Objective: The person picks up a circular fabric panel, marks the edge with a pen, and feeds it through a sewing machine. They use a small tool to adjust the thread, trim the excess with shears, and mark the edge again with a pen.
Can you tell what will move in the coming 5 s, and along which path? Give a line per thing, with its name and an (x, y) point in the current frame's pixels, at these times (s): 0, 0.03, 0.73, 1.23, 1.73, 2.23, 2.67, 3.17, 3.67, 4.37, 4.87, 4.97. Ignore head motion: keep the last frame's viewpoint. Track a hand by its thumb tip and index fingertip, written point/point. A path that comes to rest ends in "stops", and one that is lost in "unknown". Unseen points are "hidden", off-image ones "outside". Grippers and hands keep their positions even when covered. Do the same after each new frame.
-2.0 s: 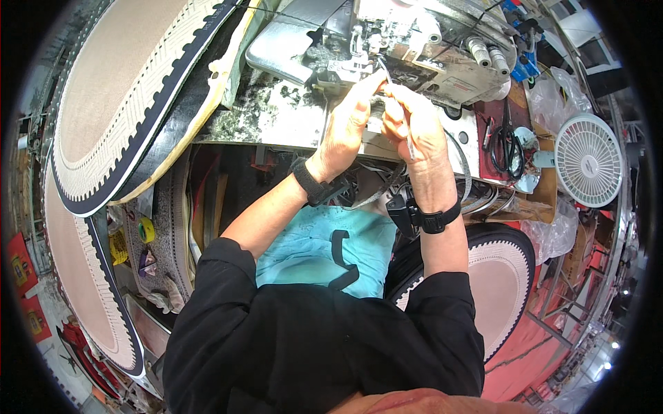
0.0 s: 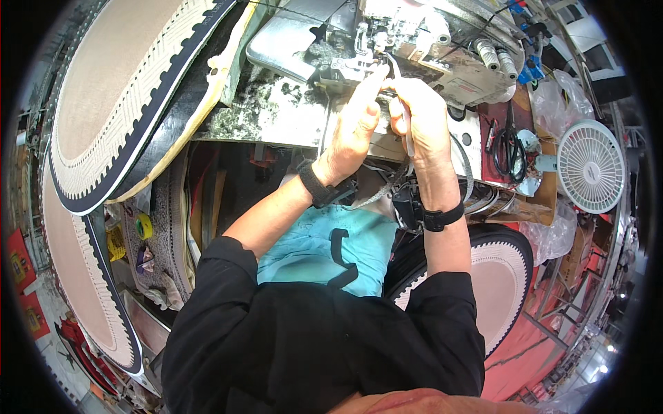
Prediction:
metal tweezers: (398, 79) (398, 79) (404, 76) (408, 75) (524, 91) (530, 93) (535, 94) (412, 75) (409, 74) (413, 77) (447, 104) (421, 85)
right hand: (402, 85)/(389, 87) (403, 84)/(388, 85) (409, 84)/(401, 86) (413, 82)/(406, 87) (521, 89)/(513, 91) (516, 62)/(503, 62) (528, 88)/(527, 91) (418, 85)/(415, 86) (415, 83)/(412, 85) (419, 89)/(414, 91) (423, 109)/(421, 104) (415, 95)/(409, 92)

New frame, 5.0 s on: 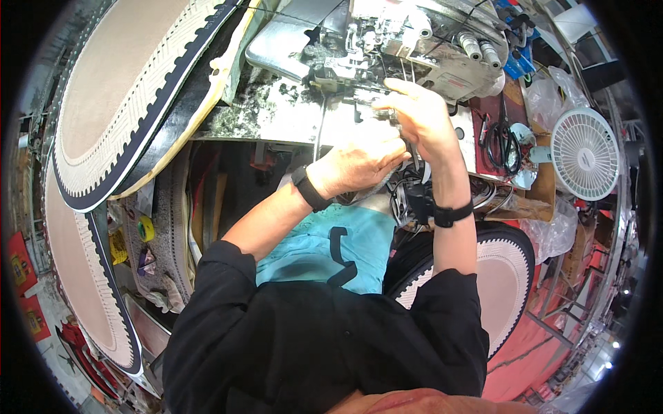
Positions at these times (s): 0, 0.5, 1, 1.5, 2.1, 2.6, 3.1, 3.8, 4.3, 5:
metal tweezers: (409, 79) (455, 112) (459, 100) (479, 120) (497, 131) (491, 132) (484, 134) (484, 134) (389, 114) (353, 64)
black-handled shears: (501, 139) (501, 139) (501, 139) (501, 139) (501, 139) (504, 132) (310, 209) (495, 157) stops
machine cover with orange label: (375, 112) (375, 112) (403, 110) (406, 83) stops
left hand: (407, 159)/(395, 156) (404, 172)/(399, 167) (399, 140)/(395, 109) (357, 65)/(357, 43) (309, 40)/(303, 42) (305, 38)/(300, 34) (305, 37)/(299, 33) (328, 41)/(321, 30) (328, 37)/(318, 37) (329, 42)/(323, 33)
right hand: (405, 90)/(400, 88) (431, 115)/(422, 115) (452, 100)/(448, 100) (466, 126)/(475, 122) (488, 134)/(504, 141) (506, 148)/(516, 147) (375, 180)/(336, 172) (483, 156)/(490, 162) (393, 119)/(381, 119) (358, 70)/(351, 81)

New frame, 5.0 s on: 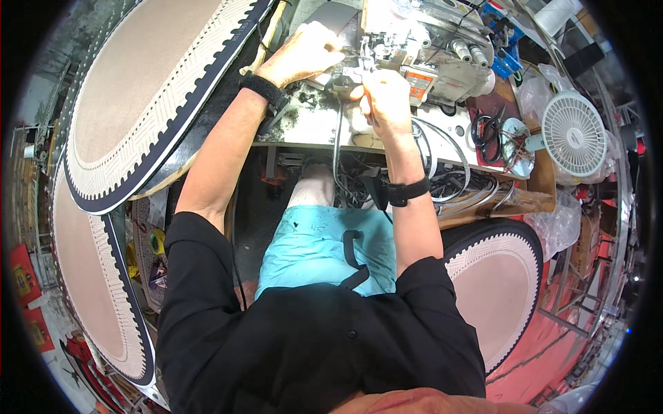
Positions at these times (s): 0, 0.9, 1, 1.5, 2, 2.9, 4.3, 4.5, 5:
metal tweezers: (367, 70) (373, 80) (370, 78) (356, 68) (328, 78) (489, 130) hidden hidden hidden
gray metal machine cloth plate: (336, 21) (336, 21) (336, 21) (336, 21) (339, 19) (340, 44) (337, 32) stops
left hand: (341, 54)/(335, 47) (344, 61)/(335, 57) (344, 61)/(334, 58) (348, 50)/(346, 44) (336, 43)/(331, 46) (328, 49)/(322, 59) (347, 51)/(343, 51) (350, 49)/(345, 49) (339, 32)/(336, 28)
right hand: (368, 78)/(363, 87) (371, 87)/(376, 86) (368, 84)/(373, 84) (358, 77)/(363, 82) (337, 86)/(342, 95) (484, 138)/(485, 128) (513, 29)/(515, 12) (526, 87)/(538, 77) (497, 140)/(501, 140)

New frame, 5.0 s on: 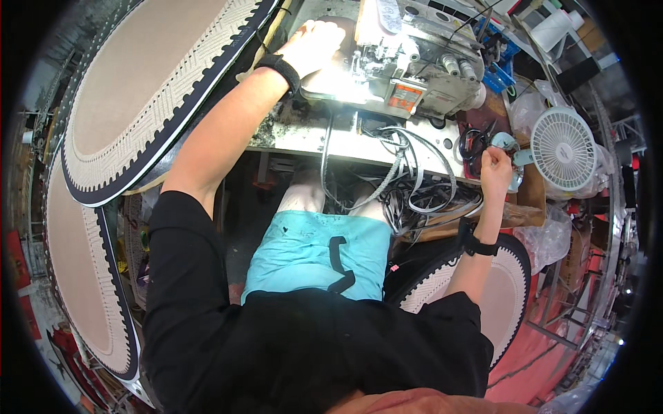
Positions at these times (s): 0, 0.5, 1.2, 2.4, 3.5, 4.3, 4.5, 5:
round beige mat with navy border: (149, 75) (149, 75) (149, 75) (149, 75) (149, 75) (139, 71) (133, 100) (180, 140)
black-handled shears: (477, 144) (477, 144) (480, 143) (451, 167) (494, 142) stops
small dark marking pen: hidden hidden hidden (467, 139) hidden (259, 106) (276, 117) (340, 161)
length of black thread: hidden (252, 26) (264, 46) (245, 253) (272, 268) stops
left hand: (334, 42)/(332, 38) (296, 18)/(298, 20) (235, 8)/(236, 8) (217, 188)/(215, 184) (194, 202)/(199, 207) (74, 196)/(71, 193) (84, 216)/(64, 229) (98, 272)/(102, 259)
right hand: (485, 153)/(490, 153) (484, 154)/(495, 155) (476, 144)/(488, 147) (444, 164)/(452, 159) (467, 132)/(469, 130) (249, 97)/(250, 111) (256, 83)/(251, 107) (319, 142)/(312, 138)

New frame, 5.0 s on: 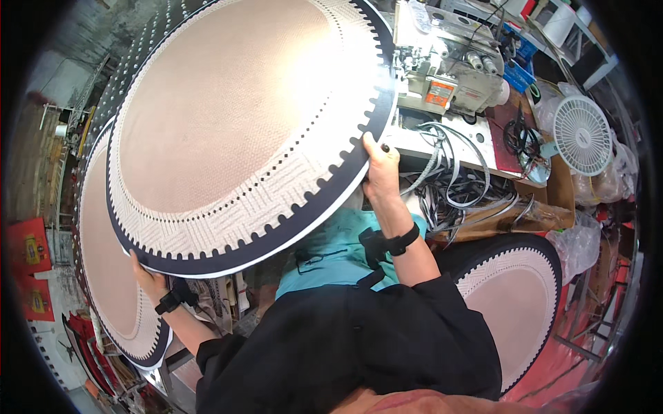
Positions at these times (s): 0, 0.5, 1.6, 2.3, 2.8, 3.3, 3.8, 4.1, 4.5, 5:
round beige mat with navy border: (243, 119) (240, 118) (250, 106) (248, 111) (254, 101) (249, 107) (252, 112) (249, 109) (254, 106) (248, 111)
small dark marking pen: (385, 148) (387, 153) (401, 130) (341, 204) (376, 157) (409, 109) (340, 200) (352, 186) (388, 138) (373, 176)
left hand: (134, 250)/(139, 239) (139, 239)/(144, 232) (220, 239)/(237, 240) (302, 219)/(321, 239) (179, 249)/(180, 237) (233, 246)/(236, 239) (288, 223)/(303, 243) (265, 231)/(285, 224) (200, 248)/(198, 239) (258, 238)/(271, 259)
right hand: (367, 131)/(360, 128) (366, 140)/(362, 136) (380, 122)/(379, 133) (318, 200)/(315, 208) (354, 151)/(347, 152) (389, 99)/(382, 100) (313, 199)/(313, 201) (327, 181)/(325, 187) (365, 132)/(361, 127) (353, 171)/(354, 183)

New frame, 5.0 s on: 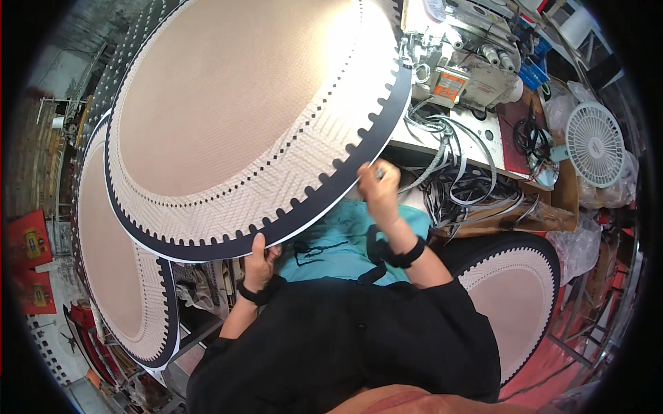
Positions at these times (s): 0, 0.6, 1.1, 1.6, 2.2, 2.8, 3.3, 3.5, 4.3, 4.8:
round beige mat with navy border: (243, 101) (249, 94) (246, 93) (243, 103) (251, 88) (244, 95) (247, 98) (245, 95) (245, 94) (243, 100)
small dark marking pen: (379, 173) (360, 180) (409, 119) (384, 171) (365, 173) (420, 111) (341, 201) (349, 191) (419, 109) (333, 210)
left hand: (256, 231)/(270, 253) (216, 231)/(229, 213) (204, 236)/(202, 230) (264, 231)/(270, 250) (191, 228)/(201, 208) (228, 230)/(230, 225) (284, 212)/(297, 222) (297, 210)/(311, 218) (219, 236)/(220, 235) (277, 222)/(292, 242)
right hand: (358, 166)/(359, 178) (337, 172)/(334, 180) (386, 114)/(378, 112) (363, 162)/(361, 172) (342, 164)/(339, 171) (395, 98)/(392, 100) (312, 201)/(315, 197) (321, 181)/(320, 187) (397, 94)/(392, 99) (307, 211)/(310, 211)

